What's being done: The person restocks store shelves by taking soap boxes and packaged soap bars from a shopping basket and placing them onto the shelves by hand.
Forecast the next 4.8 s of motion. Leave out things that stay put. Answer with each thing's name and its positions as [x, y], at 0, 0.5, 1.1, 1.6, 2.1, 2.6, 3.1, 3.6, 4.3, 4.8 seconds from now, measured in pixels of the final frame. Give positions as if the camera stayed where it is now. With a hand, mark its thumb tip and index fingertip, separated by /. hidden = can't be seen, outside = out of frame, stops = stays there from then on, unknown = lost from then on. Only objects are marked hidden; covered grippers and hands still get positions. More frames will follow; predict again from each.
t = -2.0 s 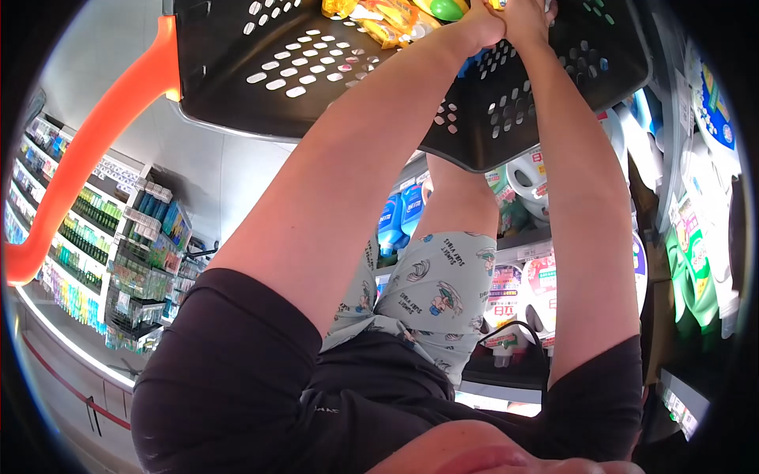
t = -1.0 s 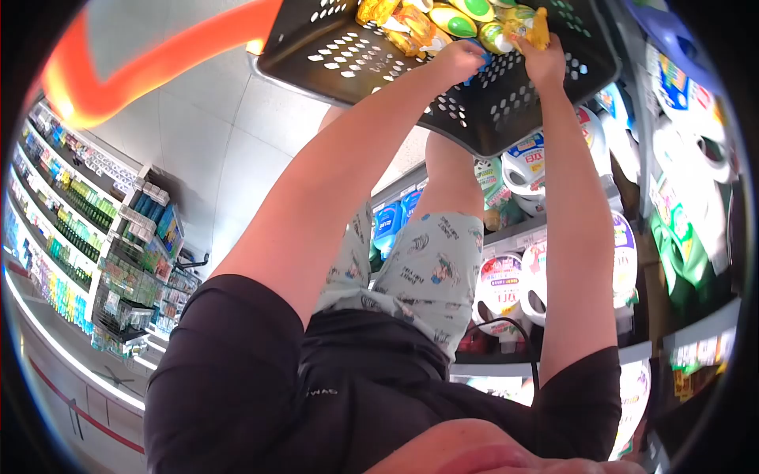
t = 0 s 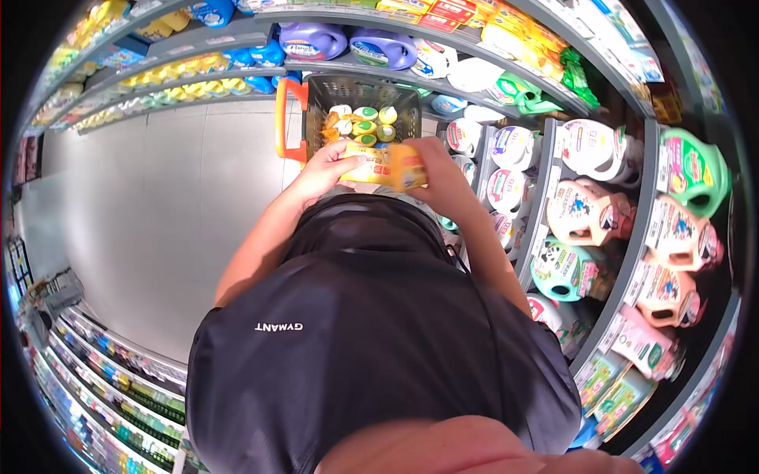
yellow packaged soap bar: [384, 165] [367, 165] [428, 142] [533, 76] [549, 60] [544, 56] hidden hidden hidden hidden
left hand: [360, 158]/[369, 151] [370, 165]/[371, 147] [430, 139]/[427, 135] [507, 96]/[499, 90] [514, 106]/[506, 99] [507, 110]/[500, 101] [427, 122]/[427, 120] [360, 172]/[358, 175] [359, 155]/[353, 154] [329, 122]/[336, 127]
right hand: [408, 182]/[410, 140] [376, 190]/[378, 144] [430, 170]/[442, 136] [535, 95]/[539, 74] [544, 64]/[542, 44] [539, 59]/[541, 44] [515, 85]/[520, 75] [420, 167]/[422, 166] [376, 155]/[381, 160] [377, 153]/[380, 159]

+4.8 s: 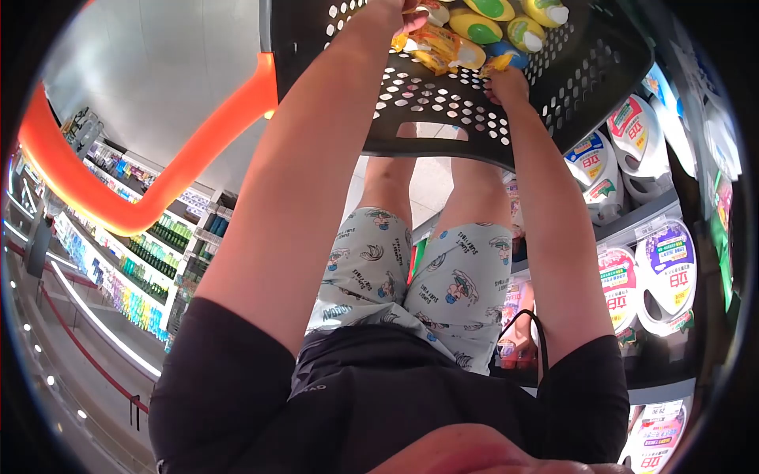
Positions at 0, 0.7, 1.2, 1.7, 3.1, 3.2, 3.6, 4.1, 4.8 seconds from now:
yellow packaged soap bar: [417, 12] [432, 77] outside hidden hidden hidden hidden hidden hidden
small yellow packaged soap bar: [498, 64] [564, 200] outside hidden hidden hidden hidden hidden hidden
left hand: outside [419, 105]/[426, 93] outside unknown
right hand: [490, 69]/[491, 79] [574, 226]/[566, 193] outside unknown

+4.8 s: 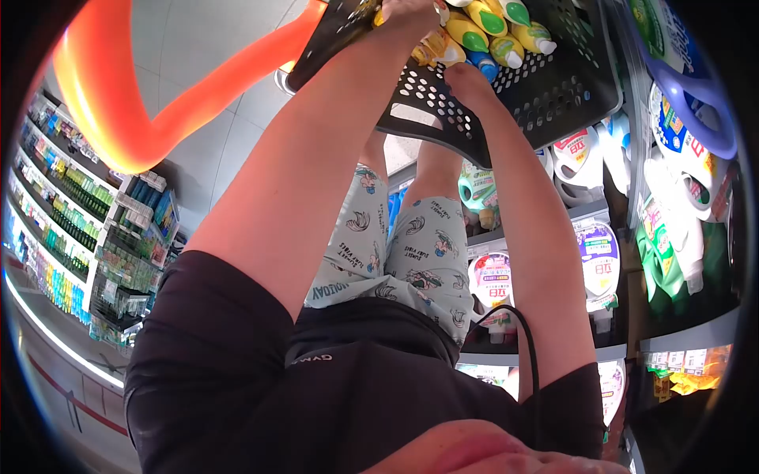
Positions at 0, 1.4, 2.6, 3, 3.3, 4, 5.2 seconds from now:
yellow packaged soap bar: hidden hidden [358, 443] outside outside outside outside
left hand: [438, 9]/outside [430, 13]/outside [324, 448]/[343, 457] outside outside outside outside
right hand: [451, 79]/[445, 80] [459, 75]/[458, 79] [382, 447]/[399, 398] outside outside outside outside

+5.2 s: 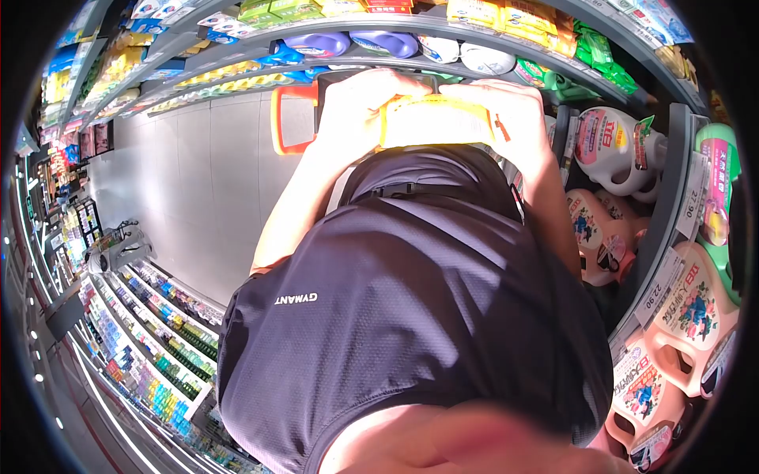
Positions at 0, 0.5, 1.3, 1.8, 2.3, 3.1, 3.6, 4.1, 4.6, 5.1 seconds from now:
yellow packaged soap bar: [435, 123] [440, 101] [459, 65] [484, 4] [482, 7] hidden hidden hidden hidden hidden
yellow packaged soap bar: hidden hidden hidden hidden hidden hidden [350, 133] [360, 134] [358, 131] [386, 127]
left hand: [422, 111]/[421, 91] [423, 108]/[426, 87] [430, 57]/[430, 55] [463, 9]/outside [469, 21]/[468, 7] [371, 163]/[378, 159] [368, 148]/[365, 143] [374, 136]/[369, 135] [363, 137]/[364, 133] [389, 135]/[386, 132]
right hand: [465, 109]/[447, 86] [444, 124]/[443, 103] [467, 73]/[463, 64] [496, 14]/[493, 9] [500, 21]/[506, 13] [426, 130]/[423, 135] [386, 142]/[386, 147] [401, 143]/[401, 148] [395, 142]/[395, 147] [396, 126]/[396, 129]

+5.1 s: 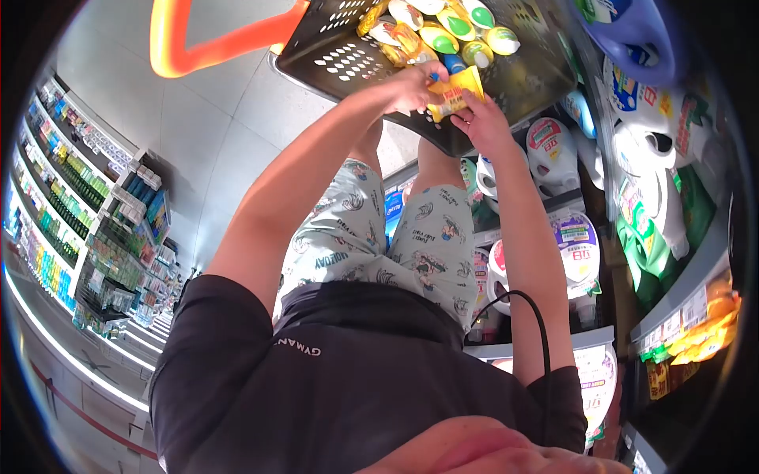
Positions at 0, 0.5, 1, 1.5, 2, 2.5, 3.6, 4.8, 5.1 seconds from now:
yellow packaged soap bar: [455, 94] [506, 242] [626, 414] [676, 365] [665, 398] hidden hidden hidden hidden
left hand: [445, 104]/[444, 87] [487, 221]/[493, 204] [562, 447]/[586, 421] [567, 461]/[582, 444] [536, 450]/[555, 426] [477, 460]/[501, 427] [233, 219]/[250, 176] [224, 188]/[249, 157] [221, 191]/[250, 168]
right hand: [468, 93]/[460, 89] [515, 238]/[501, 214] [610, 399]/[619, 387] [699, 368]/[706, 355] [680, 396]/[685, 385] [606, 292]/[610, 283] [382, 324]/[386, 301] [399, 293]/[408, 269] [394, 276]/[407, 255]

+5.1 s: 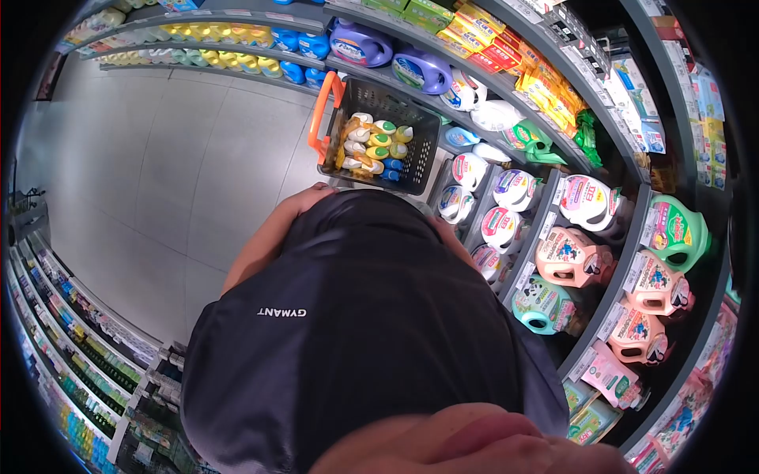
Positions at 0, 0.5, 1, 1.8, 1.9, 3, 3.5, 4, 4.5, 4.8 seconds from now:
yellow packaged soap bar: hidden hidden hidden [344, 142] [344, 142] [352, 151] [423, 135] [516, 167] [565, 168] [573, 157]
left hand: [334, 199]/[341, 196] [333, 201]/[340, 193] [337, 191]/[332, 190] [364, 178]/[361, 176] [364, 174]/[360, 169] [354, 159]/[348, 158] [400, 156]/[406, 145] [415, 141]/[427, 139] [462, 143]/[467, 142] [492, 140]/[495, 138]
right hand: [427, 215]/[429, 217] [425, 218]/[430, 217] [420, 218]/[431, 213] [404, 186]/[404, 189] [397, 183]/[398, 186] [395, 173]/[405, 171] [436, 154]/[420, 151] [514, 172]/[507, 161] [559, 171]/[556, 162] [569, 164]/[564, 152]

